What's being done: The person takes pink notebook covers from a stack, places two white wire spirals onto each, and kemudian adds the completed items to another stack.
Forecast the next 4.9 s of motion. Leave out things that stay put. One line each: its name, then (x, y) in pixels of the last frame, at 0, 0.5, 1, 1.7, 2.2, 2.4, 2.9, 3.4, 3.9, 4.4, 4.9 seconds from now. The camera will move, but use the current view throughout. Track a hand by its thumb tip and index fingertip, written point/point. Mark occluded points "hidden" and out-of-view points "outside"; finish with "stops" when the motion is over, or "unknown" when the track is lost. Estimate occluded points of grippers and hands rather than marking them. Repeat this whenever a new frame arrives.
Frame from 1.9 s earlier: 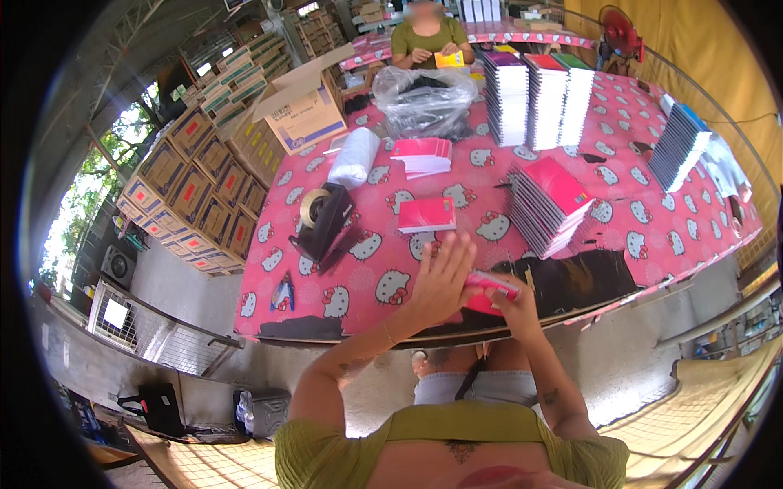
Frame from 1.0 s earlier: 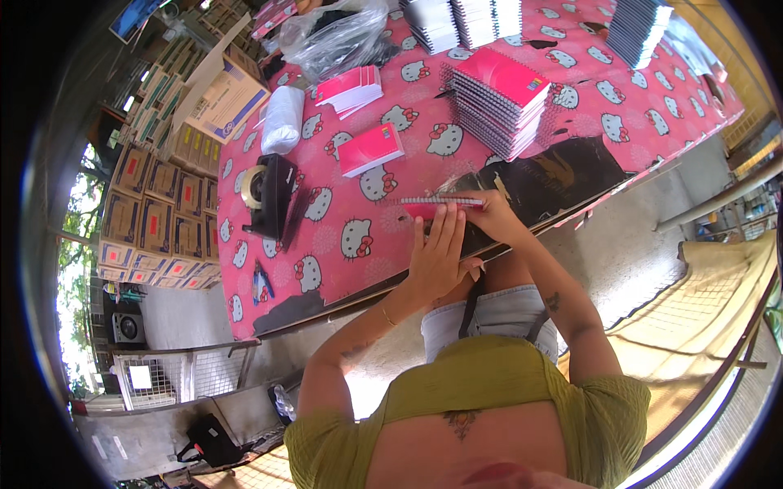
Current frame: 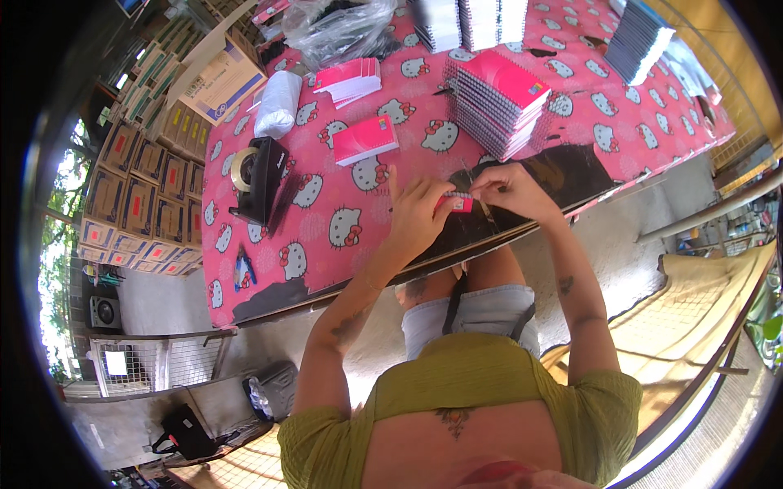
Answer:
pink notebook: (453, 203) (489, 134) (506, 78) stops
pink notebook: (365, 139) (365, 139) (365, 139) (433, 177) (443, 191) stops
wire spiral: (454, 194) (498, 128) (491, 89) (491, 89) hidden hidden hidden hidden hidden hidden hidden
wire spiral: hidden hidden hidden hidden hidden (290, 190) (395, 198) (397, 186) (412, 176) (436, 177) (443, 179)
left hand: (456, 199)/(448, 189) (476, 114)/(471, 93) (447, 51)/(439, 38) (410, 188)/(420, 164) (289, 194)/(278, 189) (290, 191)/(285, 185) (392, 196)/(389, 190) (400, 189)/(398, 175) (438, 213)/(403, 173) (449, 224)/(422, 176) (470, 249)/(452, 200)
right hand: (481, 195)/(476, 190) (491, 169)/(498, 109) (534, 79)/(536, 55) (459, 181)/(466, 137) (455, 194)/(454, 185) (455, 192)/(452, 181) (452, 194)/(450, 184) (452, 195)/(450, 185) (448, 193)/(446, 182) (452, 194)/(448, 182) (452, 199)/(446, 186)

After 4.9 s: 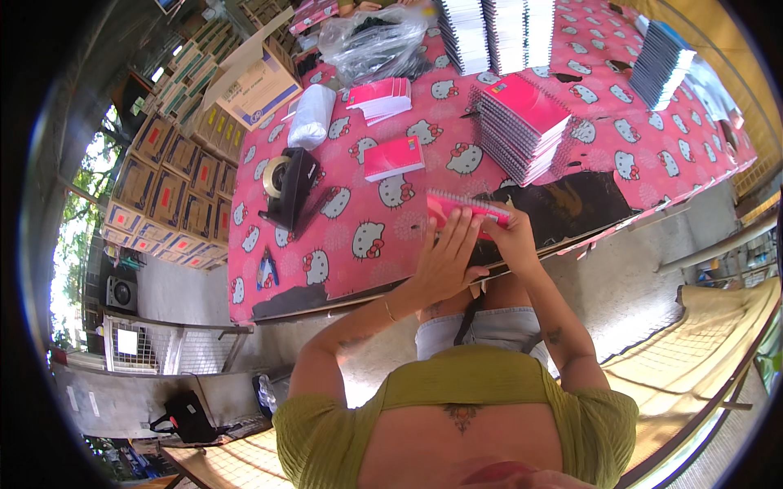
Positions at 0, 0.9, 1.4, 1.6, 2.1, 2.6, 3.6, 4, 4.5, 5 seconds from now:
pink notebook: (467, 214) (480, 223) (477, 226) (478, 209) (533, 100) stops
pink notebook: (393, 156) (393, 156) (393, 156) (393, 156) (393, 156) (400, 155) (473, 219) stops
wire spiral: (465, 200) (482, 216) (478, 215) (480, 196) (516, 108) (516, 111) hidden hidden hidden hidden
wire spiral: hidden hidden hidden hidden hidden hidden (326, 198) (425, 219) (428, 217) (447, 202)
left hand: (486, 269)/(472, 221) (479, 221)/(475, 197) (477, 221)/(476, 207) (466, 202)/(471, 190) (517, 119)/(530, 108) (393, 178)/(398, 162) (328, 201)/(326, 196) (420, 214)/(419, 203) (420, 203)/(419, 198) (453, 207)/(441, 176)
right hand: (473, 220)/(469, 207) (469, 228)/(468, 211) (497, 215)/(496, 210) (504, 202)/(504, 190) (567, 121)/(567, 103) (536, 189)/(534, 176) (480, 220)/(483, 202) (479, 219)/(475, 207) stops

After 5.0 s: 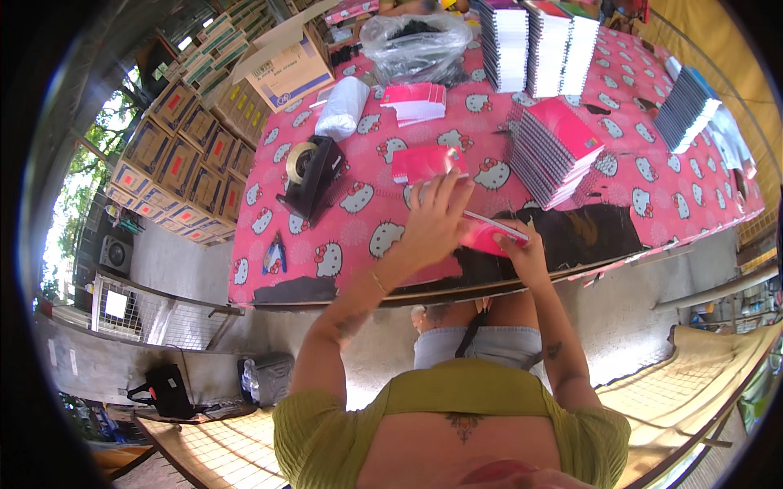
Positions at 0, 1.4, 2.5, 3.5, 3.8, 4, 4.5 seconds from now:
pink notebook: (488, 235) (507, 233) (504, 245) (584, 119) (571, 121) (562, 121) (562, 121)
pink notebook: (433, 163) (433, 163) (433, 163) (433, 163) (433, 163) (436, 163) (479, 192)
wire spiral: (469, 215) (506, 226) (505, 236) (595, 102) hidden hidden hidden
left hand: (474, 221)/(466, 188) (513, 247)/(504, 200) (504, 237)/(504, 230) (564, 95)/(566, 80) (533, 94)/(528, 79) (459, 158)/(457, 143) (452, 198)/(461, 179)
right hand: (496, 236)/(494, 225) (494, 242)/(488, 226) (515, 242)/(512, 230) (600, 126)/(596, 97) (590, 130)/(590, 107) (556, 152)/(559, 129) (499, 220)/(510, 185)

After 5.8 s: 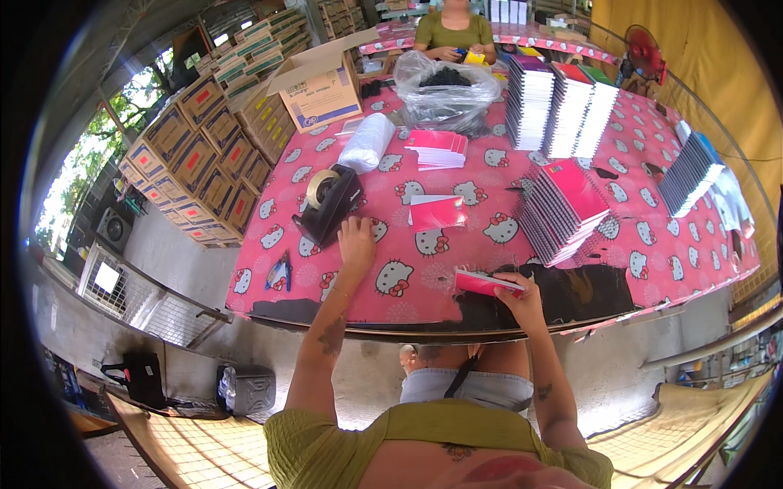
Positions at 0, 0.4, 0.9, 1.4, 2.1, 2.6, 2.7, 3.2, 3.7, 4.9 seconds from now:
wire spiral: (365, 222) (400, 237) (452, 270) (453, 273) (451, 269) (458, 268) (465, 266) (491, 260) (487, 260) (478, 263)
left hand: (372, 228)/(365, 221) (397, 237)/(396, 232) (449, 271)/(451, 260) (450, 267)/(451, 257) (449, 265)/(452, 253) (458, 272)/(459, 261) (464, 274)/(466, 253) (488, 313)/(480, 265) (495, 314)/(490, 266) (498, 320)/(494, 276)

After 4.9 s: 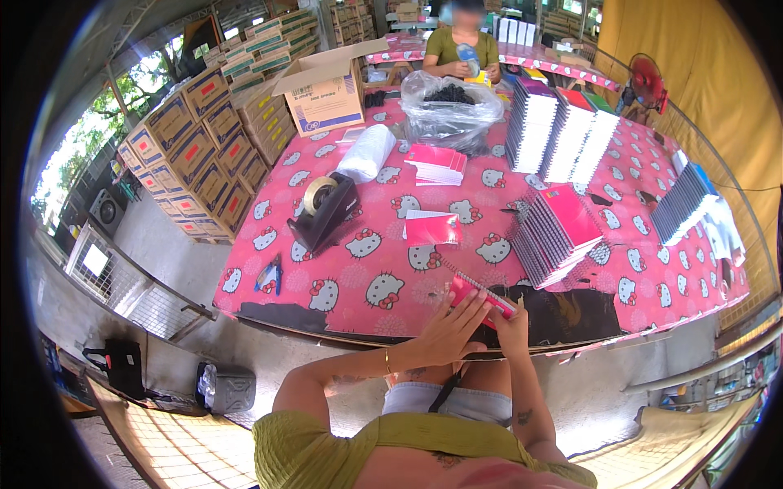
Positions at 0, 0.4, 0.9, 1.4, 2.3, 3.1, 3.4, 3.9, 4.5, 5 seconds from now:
pink notebook: (482, 301) (499, 304) (493, 305) (494, 310) (574, 215) stops
pink notebook: (432, 230) (432, 230) (432, 230) (432, 230) (432, 230) (431, 223) (482, 279) (491, 295) (481, 294) (479, 293)
wire spiral: (471, 281) (501, 299) (494, 301) (500, 303) (556, 218) (556, 219) hidden hidden hidden hidden
left hand: (487, 338)/(486, 295) (504, 318)/(499, 269) (493, 318)/(495, 285) (497, 307)/(498, 299) (551, 224)/(566, 222) (417, 241)/(430, 229) (458, 277)/(477, 264) (408, 243)/(409, 225) (434, 275)/(437, 268) (441, 272)/(442, 264)
right hand: (488, 308)/(485, 299) (489, 306)/(485, 294) (481, 308)/(481, 296) (511, 308)/(505, 302) (599, 241)/(602, 227) (523, 295)/(521, 285) (498, 289)/(516, 262) (497, 299)/(499, 291) (488, 300)/(488, 289) (487, 299)/(486, 289)

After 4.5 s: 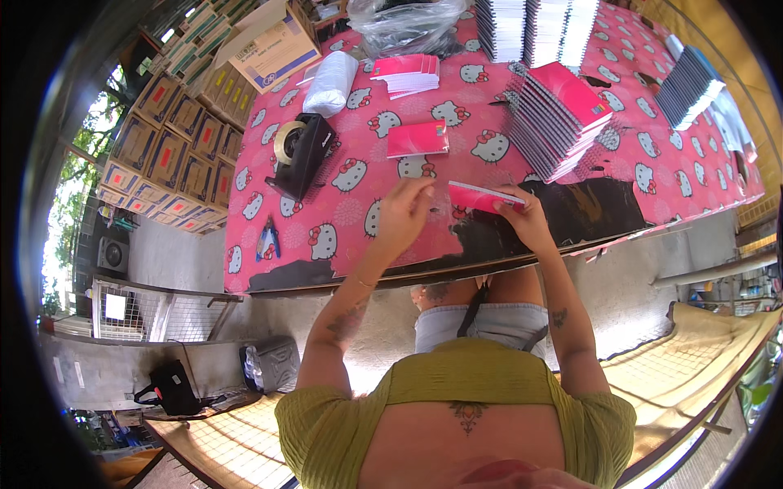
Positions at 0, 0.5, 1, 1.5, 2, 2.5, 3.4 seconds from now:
pink notebook: (486, 199) (483, 198) (487, 200) (491, 210) (503, 220) (479, 214) (499, 221)
wire spiral: (437, 196) (442, 193) (461, 176) (473, 188) (501, 205) (472, 201) (501, 211)
left hand: (428, 190)/(430, 181) (435, 185)/(435, 175) (471, 201)/(460, 158) (477, 188)/(456, 141) (497, 239)/(492, 186) (500, 257)/(494, 210) (501, 216)/(500, 206)
right hand: (495, 205)/(492, 192) (494, 203)/(490, 192) (495, 203)/(493, 190) (494, 209)/(491, 197) (497, 216)/(493, 201) (491, 220)/(485, 203) (521, 219)/(515, 205)

